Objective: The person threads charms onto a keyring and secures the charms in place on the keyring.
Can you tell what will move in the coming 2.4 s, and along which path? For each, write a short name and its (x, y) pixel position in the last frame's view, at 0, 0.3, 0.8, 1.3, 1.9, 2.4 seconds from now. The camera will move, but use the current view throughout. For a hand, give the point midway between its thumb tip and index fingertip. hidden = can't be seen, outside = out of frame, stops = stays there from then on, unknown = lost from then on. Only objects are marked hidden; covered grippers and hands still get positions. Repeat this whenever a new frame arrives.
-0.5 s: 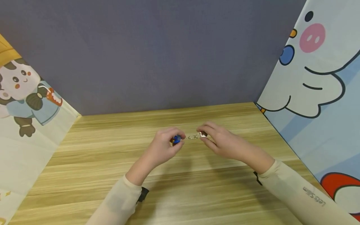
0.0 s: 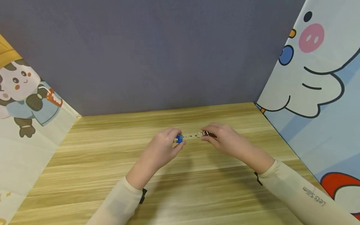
keyring with blue charm and chain: (192, 136) (192, 139) (193, 139) (192, 139) (186, 144) (187, 150)
left hand: (185, 140) (185, 146) (184, 148) (181, 145) (178, 149) (179, 155)
right hand: (203, 135) (205, 136) (207, 139) (205, 142) (198, 148) (197, 153)

